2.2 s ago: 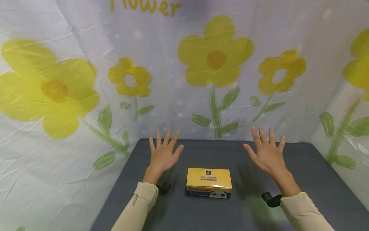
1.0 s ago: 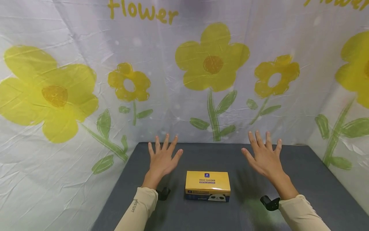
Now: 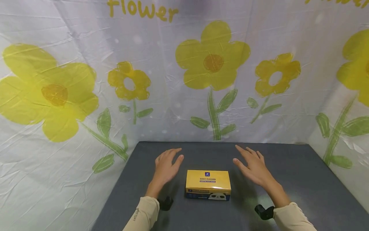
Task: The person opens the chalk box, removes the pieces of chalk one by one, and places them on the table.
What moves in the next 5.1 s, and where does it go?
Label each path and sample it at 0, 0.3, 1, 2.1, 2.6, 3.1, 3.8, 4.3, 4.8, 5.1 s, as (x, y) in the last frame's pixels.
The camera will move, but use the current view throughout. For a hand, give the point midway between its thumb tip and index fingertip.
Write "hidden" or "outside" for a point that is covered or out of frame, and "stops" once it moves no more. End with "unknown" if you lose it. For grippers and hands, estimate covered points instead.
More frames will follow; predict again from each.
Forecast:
left hand: (179, 152) (181, 157) (187, 172) (190, 177) stops
right hand: (231, 152) (226, 159) (215, 174) (207, 180) (206, 182) (206, 182) (206, 180) (205, 177) (219, 178) (226, 183)

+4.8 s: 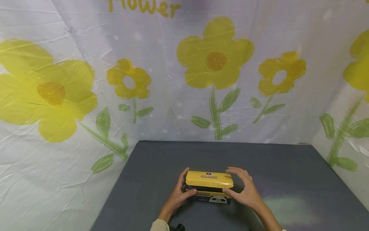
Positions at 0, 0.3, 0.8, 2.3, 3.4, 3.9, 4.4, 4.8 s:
left hand: (189, 176) (189, 176) (189, 178) (189, 178) (187, 176) (194, 174) (194, 175) (181, 170)
right hand: (220, 179) (228, 184) (226, 180) (220, 166) (223, 168) (215, 176) (216, 176) (227, 171)

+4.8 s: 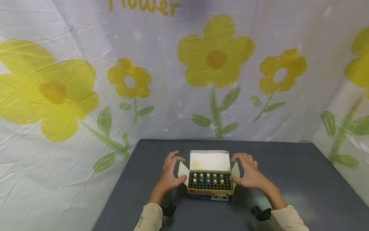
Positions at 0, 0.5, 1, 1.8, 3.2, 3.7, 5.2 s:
left hand: (182, 168) (179, 177) (184, 182) (182, 182) (191, 176) stops
right hand: (228, 169) (237, 177) (230, 183) (235, 183) (226, 177) (218, 180) (219, 175)

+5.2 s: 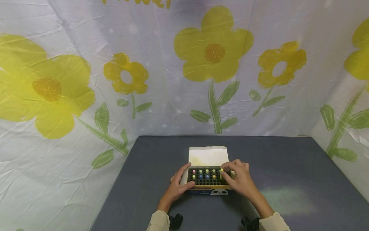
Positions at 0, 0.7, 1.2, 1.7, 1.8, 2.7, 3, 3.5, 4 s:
yellow chalk stick: (221, 174) (223, 170) (229, 171) (243, 174) (246, 176) (259, 197) (259, 197) stops
right hand: (218, 170) (221, 166) (227, 165) (241, 167) (243, 168) (252, 186) (251, 187) (249, 188) (248, 190)

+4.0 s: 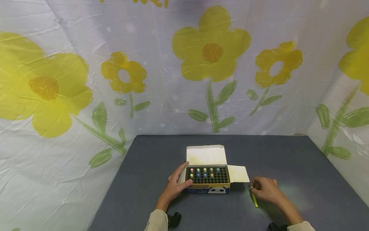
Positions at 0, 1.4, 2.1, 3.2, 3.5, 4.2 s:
right hand: (246, 188) (223, 167) (215, 170) (213, 169) (214, 168) (217, 164)

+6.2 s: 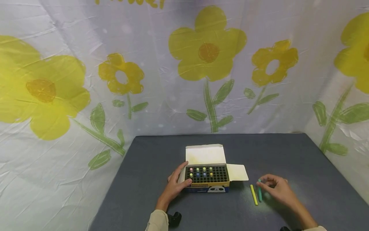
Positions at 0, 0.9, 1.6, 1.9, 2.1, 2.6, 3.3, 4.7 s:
right hand: (253, 182) (252, 185) (251, 186) (251, 186) (251, 185) (252, 177) (239, 166) (208, 174)

